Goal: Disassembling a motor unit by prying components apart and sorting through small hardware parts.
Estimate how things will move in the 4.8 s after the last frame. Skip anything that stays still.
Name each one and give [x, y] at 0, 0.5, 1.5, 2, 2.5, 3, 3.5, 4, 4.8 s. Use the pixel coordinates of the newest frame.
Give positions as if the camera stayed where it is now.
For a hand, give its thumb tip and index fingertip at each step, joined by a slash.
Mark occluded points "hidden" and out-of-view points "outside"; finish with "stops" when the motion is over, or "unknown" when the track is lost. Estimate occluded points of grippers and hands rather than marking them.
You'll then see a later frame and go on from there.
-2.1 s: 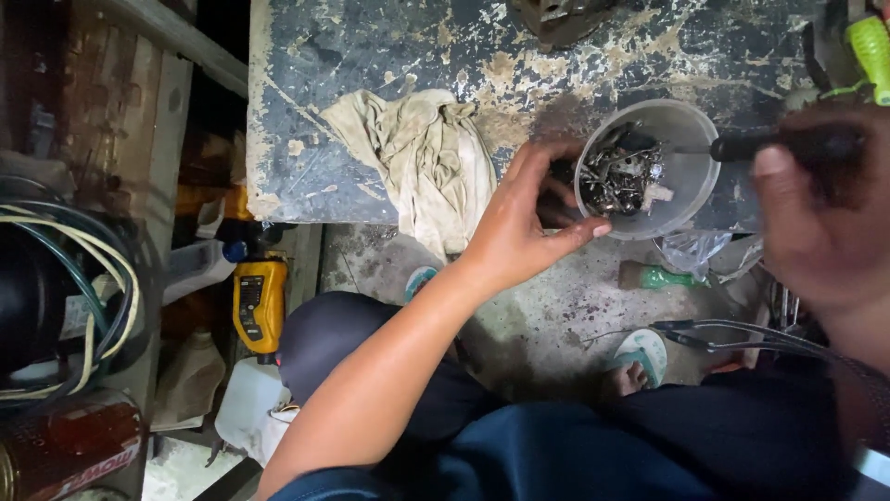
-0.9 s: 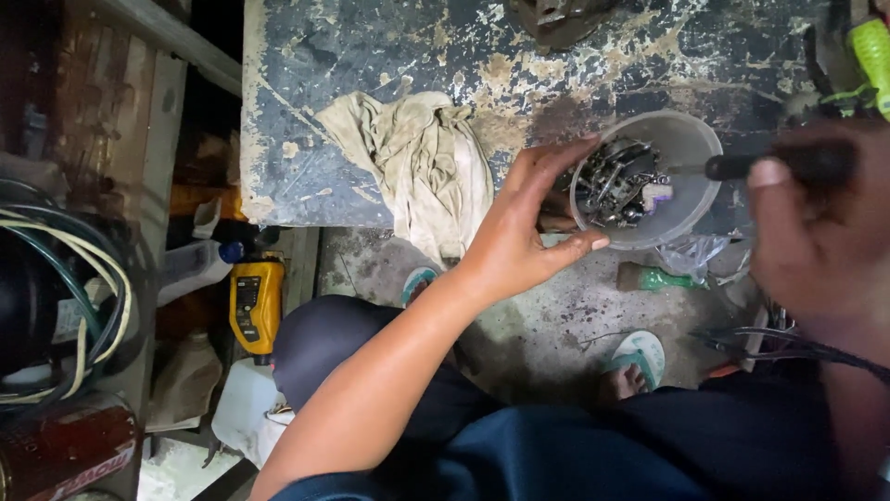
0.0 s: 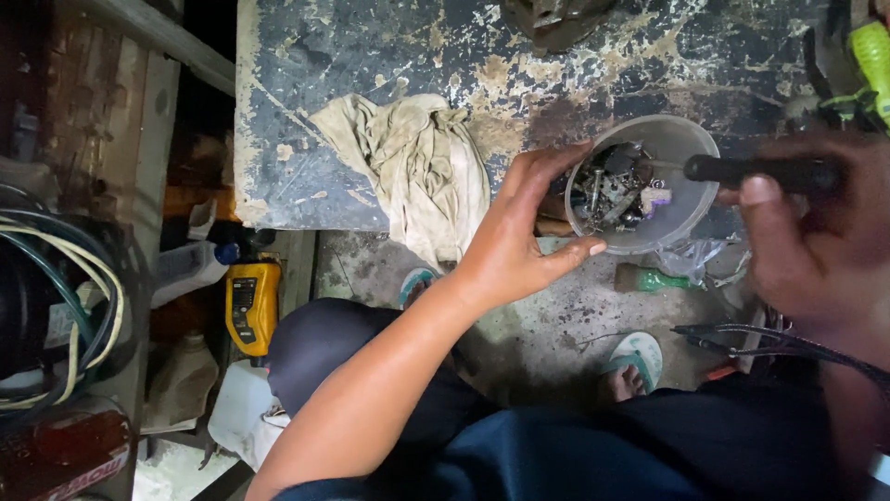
black-handled screwdriver: [715, 168] [696, 156] [729, 155] [750, 133] [828, 121] outside [802, 125] [779, 120] [860, 100]
left hand: [603, 244]/[584, 150] [602, 240]/[577, 145] [596, 202]/[569, 126] [639, 159]/[631, 192] [625, 165]/[625, 188] [636, 171]/[635, 182] outside outside outside
right hand: [754, 179]/[786, 146] [729, 172]/[759, 141] [761, 162]/[783, 139] [785, 138]/[818, 111] outside outside [854, 110]/outside [820, 109]/[823, 93] outside

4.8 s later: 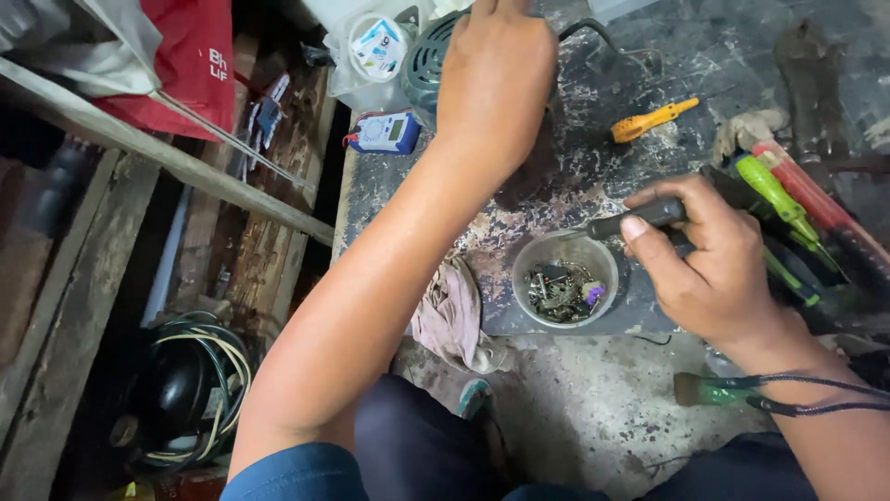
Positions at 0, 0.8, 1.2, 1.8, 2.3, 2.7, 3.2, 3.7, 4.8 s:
black-handled screwdriver: [615, 224] [510, 10] [576, 87] [628, 147] [612, 140] [630, 84] [560, 76] [539, 76] [530, 55]
teal vented motor fan cover: [434, 67] [444, 61] [450, 69] [474, 76] [407, 39] [355, 120] [393, 191] stops
left hand: [513, 71]/[518, 56] [495, 106]/[492, 61] [496, 125]/[479, 50] [498, 138]/[465, 38] [417, 78]/[377, 22] [375, 145]/[327, 117] [425, 224]/[394, 185] stops
right hand: [630, 221]/[632, 204] outside/[641, 10] unknown

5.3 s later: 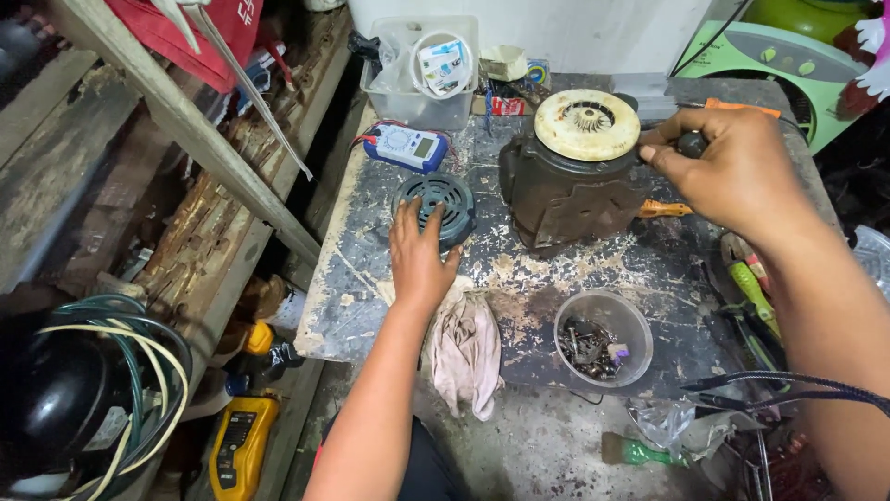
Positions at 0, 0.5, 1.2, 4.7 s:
black-handled screwdriver: [687, 145] [686, 143] [681, 147] [651, 330]
left hand: [456, 248]/[440, 203] [455, 249]/[439, 203] [454, 248]/[440, 205] [567, 301]/[556, 277]
right hand: [647, 153]/[649, 149] [644, 151]/[649, 147] [648, 156]/[649, 154] [658, 318]/[649, 327]

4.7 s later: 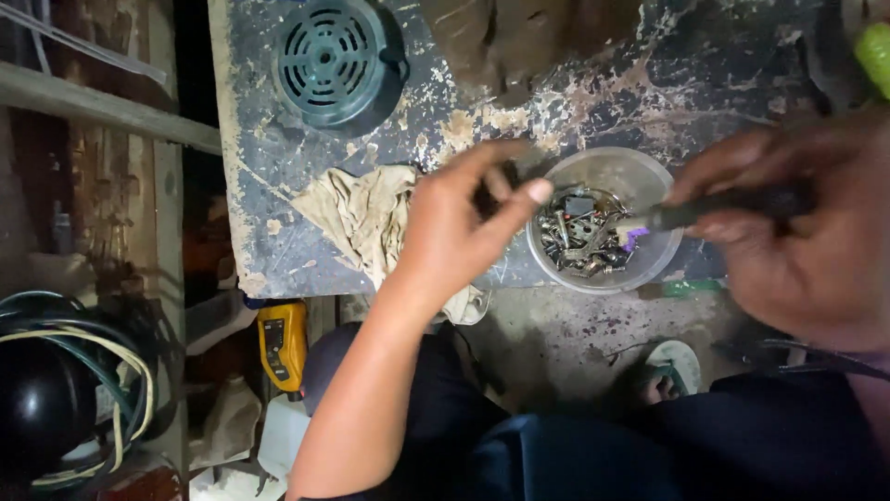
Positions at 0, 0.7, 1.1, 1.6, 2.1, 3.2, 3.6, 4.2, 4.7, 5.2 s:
black-handled screwdriver: [681, 214] [651, 219] [628, 208] [658, 221] [658, 211] [653, 241] [655, 229] [663, 210] [641, 211] [652, 212]
left hand: [537, 189]/[522, 145] [544, 193]/[550, 171] [539, 200]/[540, 179] [547, 203]/[549, 193] [542, 203]/[542, 196] [545, 204]/[553, 184] [544, 203]/[552, 182] [534, 196]/[541, 182] [541, 195]/[538, 169] [566, 191]/[611, 128]
right hand: [693, 199]/[680, 203] [643, 211]/[649, 228] [638, 207]/[666, 197] [670, 209]/[686, 236] [668, 203]/[691, 223] [663, 239]/[671, 260] [663, 240]/[682, 257] [684, 208]/[687, 223] [645, 210]/[669, 211] [656, 204]/[676, 215]

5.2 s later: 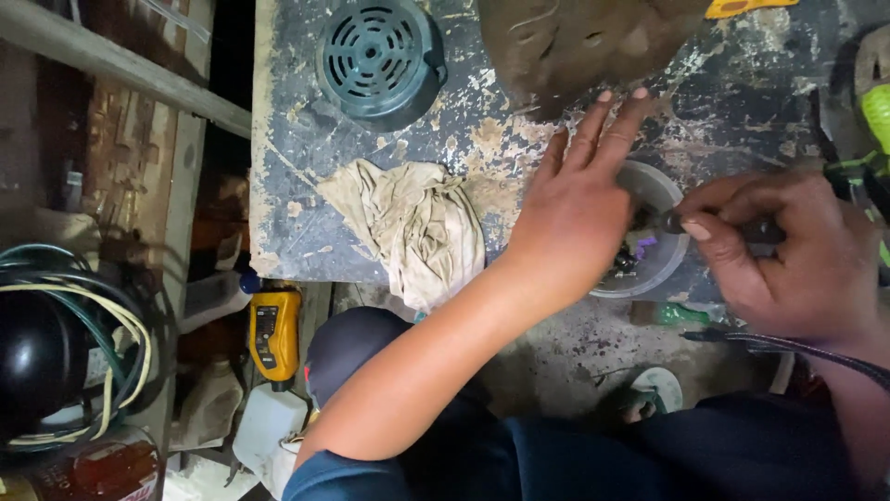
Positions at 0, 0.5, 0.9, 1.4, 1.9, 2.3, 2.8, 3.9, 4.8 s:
black-handled screwdriver: [679, 223] [692, 225] [700, 223] [676, 229] [691, 219] [705, 219] [790, 226] [754, 28] outside
left hand: [600, 195]/[648, 141] [613, 240]/[608, 260] [626, 236]/[616, 257] [587, 213]/[606, 204] [599, 215]/[619, 204] [601, 224]/[621, 237] [619, 214]/[626, 227] [551, 183]/[566, 161] [523, 199]/[551, 166]
right hand: [685, 214]/[701, 229] [695, 229]/[736, 210] [714, 222]/[757, 199] [670, 241]/[709, 210] [711, 217]/[757, 199] [725, 209]/[769, 197] [840, 227]/[875, 189] [649, 44]/[666, 24] outside

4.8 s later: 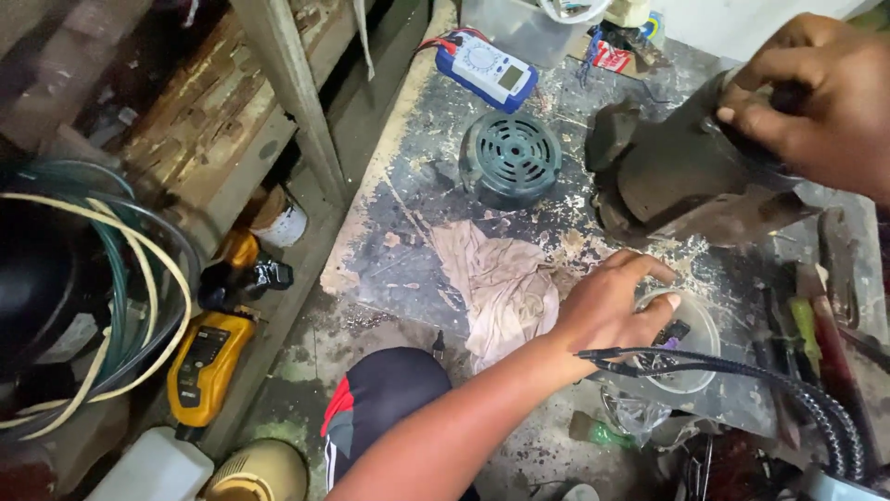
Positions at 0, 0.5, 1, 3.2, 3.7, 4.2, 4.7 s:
black-handled screwdriver: [779, 97] [757, 105] [738, 106] hidden hidden [756, 320] [730, 357]
left hand: [674, 300]/[672, 284] [674, 306]/[671, 283] [675, 310]/[672, 290] [673, 316]/[672, 291] [675, 320]/[678, 295] [656, 334]/[663, 320] [663, 315]/[669, 309]
right hand: [730, 102]/[730, 100] [725, 120]/[722, 100] [728, 127]/[717, 128] unknown

